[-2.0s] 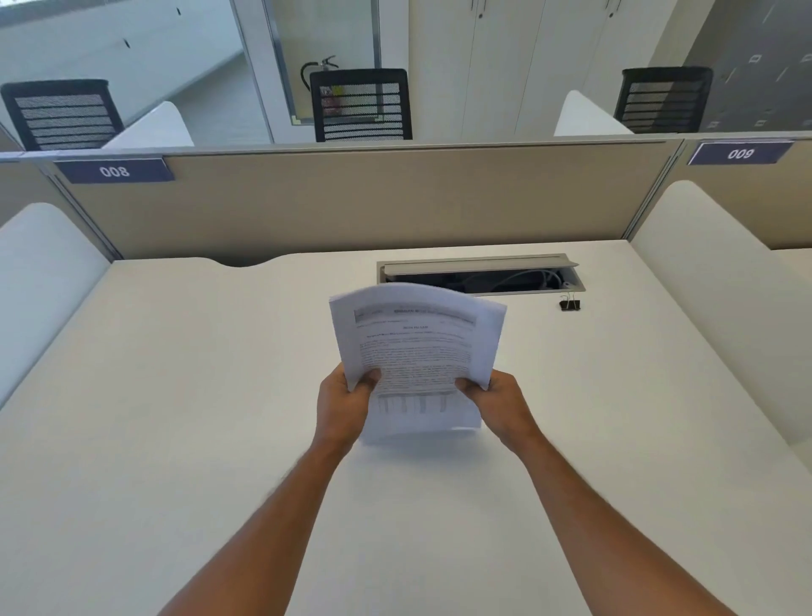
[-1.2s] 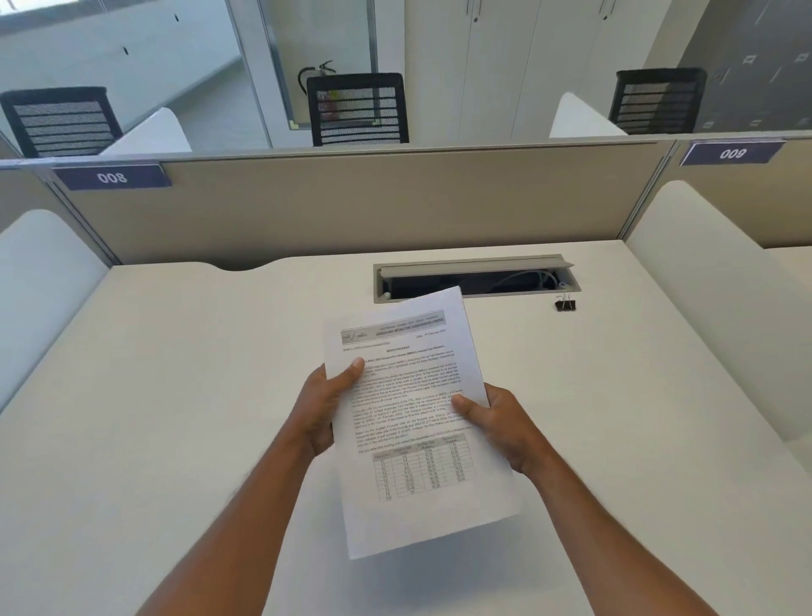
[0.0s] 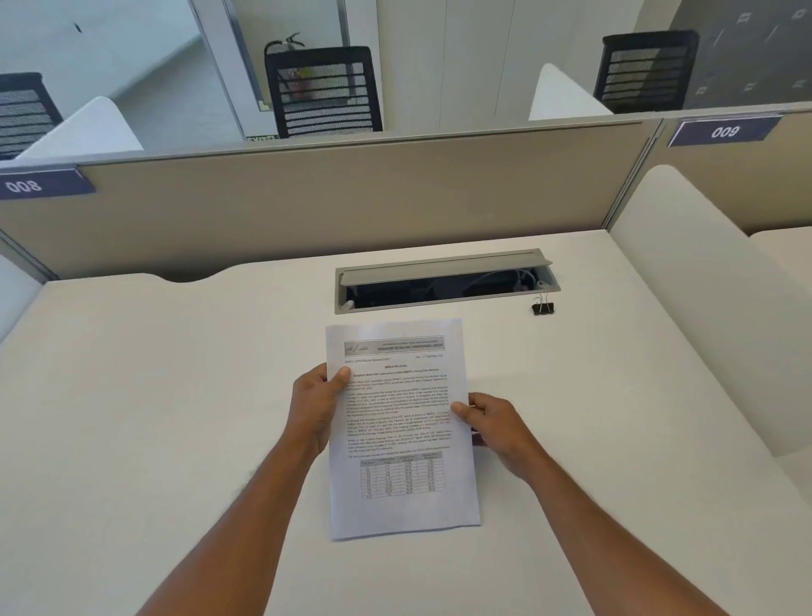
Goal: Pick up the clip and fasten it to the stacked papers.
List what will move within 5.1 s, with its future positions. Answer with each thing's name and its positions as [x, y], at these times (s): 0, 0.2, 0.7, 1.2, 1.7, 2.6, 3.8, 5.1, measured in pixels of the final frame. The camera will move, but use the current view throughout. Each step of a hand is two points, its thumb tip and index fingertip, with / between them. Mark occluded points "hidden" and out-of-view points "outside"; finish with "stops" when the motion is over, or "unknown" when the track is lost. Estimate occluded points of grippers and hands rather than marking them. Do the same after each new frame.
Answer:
stack of printed papers: [401, 427] [403, 425] [400, 426] [394, 431] [389, 447] [388, 479] [377, 482] [386, 481]
black binder clip: [543, 307] [543, 307] [537, 307] [522, 342] [431, 399] [334, 431] [360, 358] [350, 375]
left hand: [350, 371]/[357, 370] [354, 370]/[362, 369] [351, 372]/[358, 371] [344, 378]/[353, 377] [335, 394]/[347, 391] [334, 438]/[354, 416] [330, 422]/[333, 392] [337, 422]/[341, 389]
right hand: [453, 405]/[446, 407] [489, 362]/[484, 361] [544, 309]/[540, 301] [530, 334]/[523, 329] [442, 393]/[442, 371] [339, 445]/[365, 387] [395, 345]/[382, 340] [369, 361]/[339, 335]

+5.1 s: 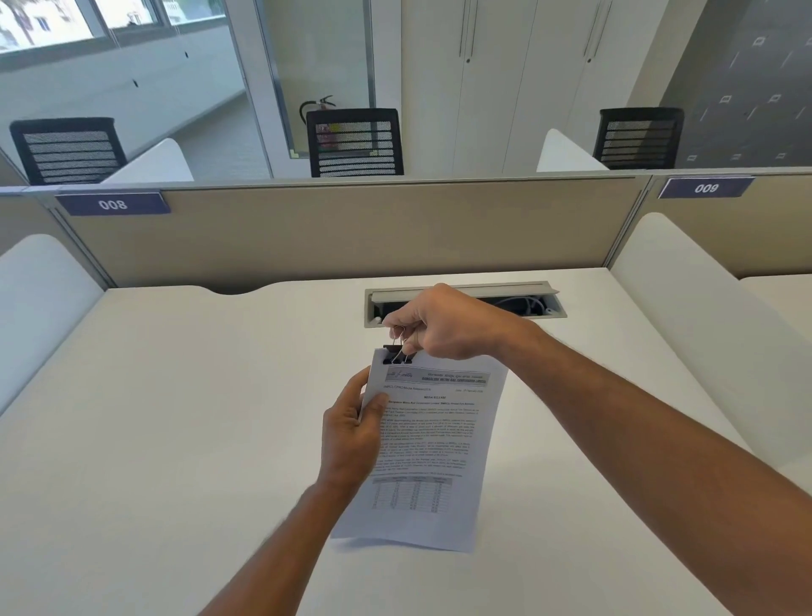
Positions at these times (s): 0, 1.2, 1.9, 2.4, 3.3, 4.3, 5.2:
stack of printed papers: [422, 447] [410, 413] [390, 394] [362, 379] [330, 410] [321, 376] [313, 326]
black binder clip: [397, 354] [345, 312] [336, 305] [308, 294] [257, 340] [284, 325] [288, 277]
left hand: [382, 397]/[388, 368] [352, 379]/[356, 364] [353, 418]/[348, 388] [320, 420]/[321, 406] [254, 344]/[264, 340] [280, 425]/[273, 397] [278, 379]/[266, 353]
right hand: [415, 342]/[389, 322] [456, 429]/[447, 422] [438, 453]/[429, 436] [410, 440]/[403, 427] [400, 458]/[391, 450] [361, 420]/[357, 412] [350, 369]/[350, 363]

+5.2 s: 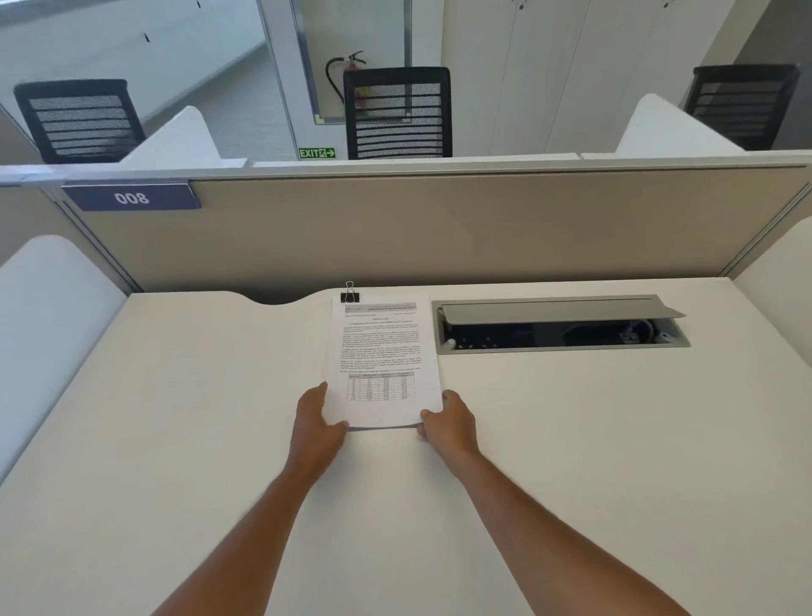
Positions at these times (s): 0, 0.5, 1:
left hand: [342, 428]/[324, 389] [329, 421]/[327, 386] [319, 421]/[328, 414]
right hand: [431, 416]/[429, 407] [425, 404]/[437, 392] [426, 400]/[441, 397]

